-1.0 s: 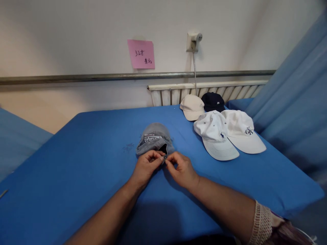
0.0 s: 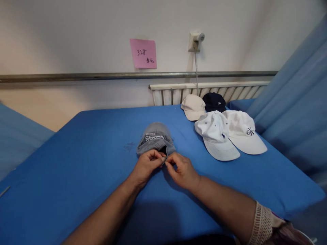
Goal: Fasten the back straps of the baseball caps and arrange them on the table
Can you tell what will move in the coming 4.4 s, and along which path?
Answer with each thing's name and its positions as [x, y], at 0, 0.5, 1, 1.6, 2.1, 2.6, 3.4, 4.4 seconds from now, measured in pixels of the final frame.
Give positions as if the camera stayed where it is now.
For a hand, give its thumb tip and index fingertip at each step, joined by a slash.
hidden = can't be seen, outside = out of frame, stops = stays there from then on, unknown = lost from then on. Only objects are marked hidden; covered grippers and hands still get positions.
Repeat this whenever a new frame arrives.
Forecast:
gray Always baseball cap: [156, 140] [156, 138] [156, 139] [155, 139] [156, 139] [156, 140] [158, 143] [163, 152]
left hand: [166, 159]/[162, 161] [166, 158]/[162, 159] [167, 159]/[165, 155] [165, 160]/[166, 153] [166, 160]/[168, 154] [168, 161]/[169, 157] [148, 147]/[148, 144] [166, 162]/[171, 154]
right hand: [168, 163]/[166, 165] [167, 157]/[168, 159] [166, 157]/[169, 159] [170, 153]/[172, 157] [170, 152]/[172, 158] [173, 151]/[177, 151] [180, 147]/[181, 145] [182, 141]/[185, 139]

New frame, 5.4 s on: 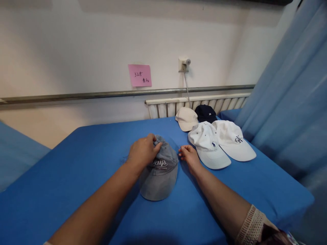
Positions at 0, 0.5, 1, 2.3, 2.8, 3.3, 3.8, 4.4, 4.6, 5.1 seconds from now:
gray Always baseball cap: [160, 168] [155, 173] [171, 177] [167, 179] [166, 179] [166, 179] [165, 177] [164, 175] [164, 175] [163, 170]
left hand: [161, 143]/[155, 142] [157, 139]/[150, 139] [153, 166]/[153, 162] [147, 163]/[145, 165] [149, 165]/[149, 167] [146, 163]/[145, 165] [149, 155]/[152, 150] [156, 150]/[162, 149] [155, 150]/[162, 150] [155, 143]/[161, 144]
right hand: [180, 146]/[181, 149] [168, 160]/[166, 159] [177, 152]/[174, 151] [174, 158]/[173, 159] [174, 164]/[173, 165] [179, 155]/[180, 155] unknown

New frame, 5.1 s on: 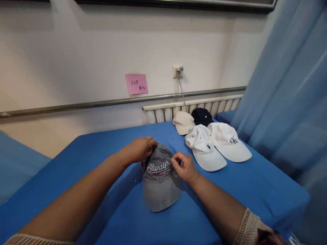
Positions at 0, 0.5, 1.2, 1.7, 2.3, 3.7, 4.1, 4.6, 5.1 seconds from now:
gray Always baseball cap: [160, 175] [168, 142] [172, 139] [170, 140] stops
left hand: [151, 149]/[158, 149] [164, 125]/[168, 124] [167, 123]/[171, 123] [162, 153]/[164, 152] [163, 168]/[165, 161] [159, 173]/[163, 167] [159, 173]/[163, 168] [158, 172]/[163, 166] [147, 159]/[147, 146]
right hand: [172, 161]/[174, 165] [164, 169]/[165, 173] [161, 170]/[163, 171] [162, 168]/[163, 171] [165, 170]/[164, 171] [164, 167]/[167, 169] [166, 170]/[166, 172] [165, 170]/[166, 171] [175, 151]/[179, 133]

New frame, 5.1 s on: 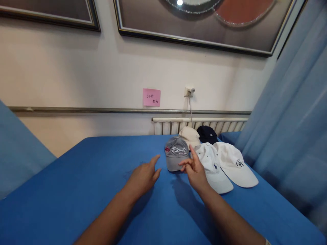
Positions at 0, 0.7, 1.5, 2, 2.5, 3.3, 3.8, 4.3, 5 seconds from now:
gray Always baseball cap: [177, 153] [177, 153] [177, 153] [177, 153] [177, 153] [177, 152] [170, 162] [160, 176] [166, 192]
left hand: [159, 170]/[159, 157] [148, 142]/[132, 124] [147, 143]/[134, 126] [149, 150]/[139, 134] [154, 156]/[144, 141] [168, 168]/[171, 160] unknown
right hand: [186, 165]/[191, 147] [191, 141]/[201, 122] [186, 141]/[193, 122] [182, 147]/[187, 130] [180, 154]/[185, 137] [174, 179]/[176, 183] [177, 175]/[176, 172] [192, 162]/[189, 163] [177, 181]/[173, 183]

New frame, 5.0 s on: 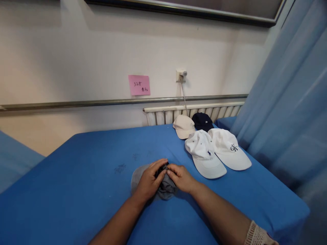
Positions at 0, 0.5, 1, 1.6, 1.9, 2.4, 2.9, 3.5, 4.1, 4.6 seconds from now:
left hand: [166, 172]/[169, 162] [165, 173]/[168, 167] [164, 173]/[166, 168] [164, 176]/[168, 171] [162, 175]/[164, 172] [164, 176]/[165, 172] [163, 174]/[164, 171] [164, 175]/[166, 171] [164, 176]/[166, 172] [164, 173]/[164, 164]
right hand: [167, 172]/[164, 174] [168, 168]/[169, 170] [167, 172]/[164, 169] [168, 177]/[167, 174] [170, 167]/[171, 168] [168, 175]/[164, 176] [168, 171]/[166, 170] [169, 170]/[170, 172] [169, 171]/[169, 171] [165, 172]/[167, 173]

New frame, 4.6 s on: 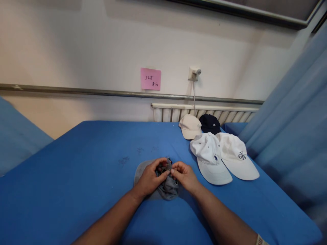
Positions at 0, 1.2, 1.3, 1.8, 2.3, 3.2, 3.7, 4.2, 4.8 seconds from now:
gray Always baseball cap: [160, 183] [166, 160] [162, 152] [163, 152] [168, 157] hidden hidden [81, 159] [81, 159]
white polo-logo baseball cap: [210, 157] [210, 157] [210, 157] [210, 157] [210, 157] [210, 157] [210, 157] [206, 155] [183, 185]
left hand: [168, 171]/[169, 162] [146, 157]/[150, 155] [141, 155]/[146, 151] [147, 158]/[150, 149] [151, 164]/[153, 156] unknown
right hand: [170, 170]/[172, 172] [192, 152]/[184, 155] [192, 151]/[185, 155] [180, 162]/[174, 160] [181, 160]/[184, 153] [178, 167]/[177, 166] [186, 162]/[184, 159] [211, 155]/[210, 149] [197, 159]/[195, 158]

